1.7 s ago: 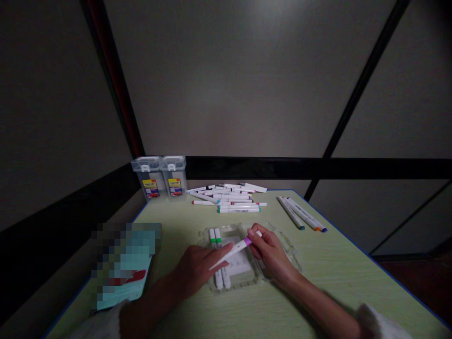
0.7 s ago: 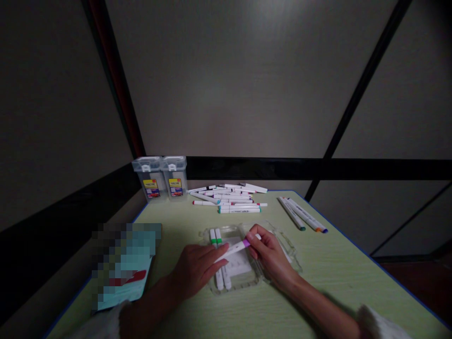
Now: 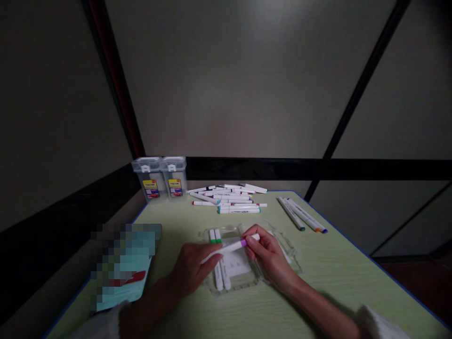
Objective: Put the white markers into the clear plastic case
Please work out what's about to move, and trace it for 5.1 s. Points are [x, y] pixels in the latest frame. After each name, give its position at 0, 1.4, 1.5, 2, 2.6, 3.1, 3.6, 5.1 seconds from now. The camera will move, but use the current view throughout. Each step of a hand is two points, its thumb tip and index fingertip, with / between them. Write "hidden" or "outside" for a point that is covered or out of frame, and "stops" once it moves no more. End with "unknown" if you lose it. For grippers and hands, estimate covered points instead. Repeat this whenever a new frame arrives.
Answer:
right hand: [247, 236]/[245, 242] [248, 230]/[256, 249] [249, 229]/[256, 249] [251, 227]/[252, 244] [250, 228]/[251, 242] [249, 230]/[254, 243] [248, 231]/[250, 245] [248, 231]/[244, 244]

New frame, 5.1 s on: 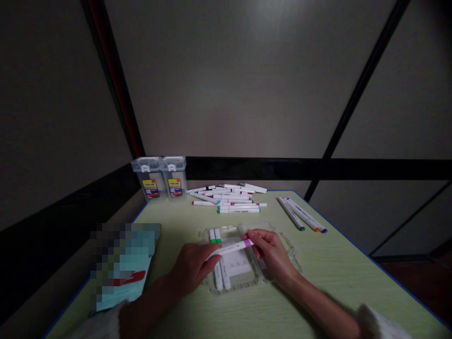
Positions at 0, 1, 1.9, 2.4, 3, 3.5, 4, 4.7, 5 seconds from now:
left hand: [218, 258]/[221, 249] [219, 256]/[221, 249] [221, 258]/[225, 250] [221, 257]/[223, 248] [217, 249]/[216, 249] [211, 249]/[216, 255] [222, 258]/[221, 246] stops

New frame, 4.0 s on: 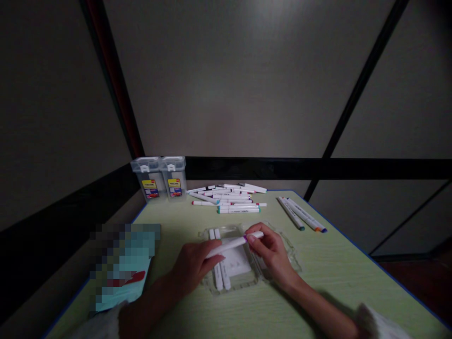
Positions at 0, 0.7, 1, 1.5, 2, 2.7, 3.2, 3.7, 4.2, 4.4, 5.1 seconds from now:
left hand: [222, 258]/[221, 246] [221, 256]/[219, 247] [221, 255]/[219, 248] [220, 255]/[218, 254] [222, 256]/[223, 246] [221, 259]/[226, 250] [215, 247]/[224, 247] [215, 245]/[219, 255] [216, 247]/[221, 251] [216, 247]/[220, 254] [220, 254]/[225, 251]
right hand: [246, 236]/[249, 240] [246, 234]/[249, 241] [246, 235]/[249, 242] [245, 235]/[249, 243] [246, 234]/[250, 243] [245, 234]/[249, 243] [241, 244]/[244, 242] [240, 249]/[242, 245] [242, 241]/[243, 245] [241, 244]/[244, 245] [244, 236]/[250, 249]

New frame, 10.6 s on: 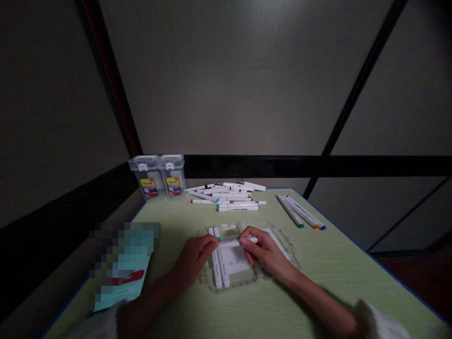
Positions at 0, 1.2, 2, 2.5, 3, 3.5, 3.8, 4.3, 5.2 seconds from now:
left hand: [217, 243]/[219, 252] [217, 245]/[217, 256] [216, 242]/[215, 256] [217, 244]/[214, 258] [217, 244]/[214, 259] [218, 243]/[212, 259] [217, 244]/[211, 260] [217, 244]/[211, 260] [217, 246]/[221, 241]

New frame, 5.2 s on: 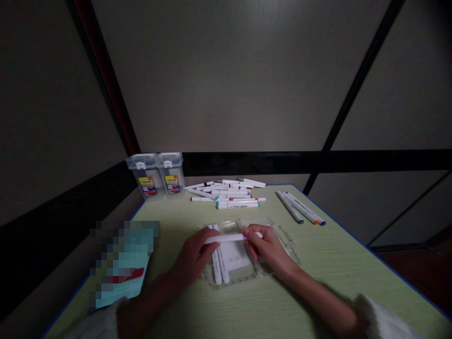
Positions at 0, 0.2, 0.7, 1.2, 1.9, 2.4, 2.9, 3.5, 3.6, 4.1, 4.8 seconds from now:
white marker with purple band: [232, 237] [232, 237] [231, 241] [231, 242] [230, 246] stops
left hand: [216, 243]/[221, 238] [216, 243]/[220, 239] [216, 242]/[218, 247] [213, 239]/[213, 252] [219, 249]/[218, 248] [219, 247]/[219, 251] [219, 248]/[219, 253] stops
right hand: [242, 226]/[247, 246] [242, 226]/[251, 248] [243, 227]/[251, 249] [234, 246]/[241, 246] [235, 242]/[241, 251] stops

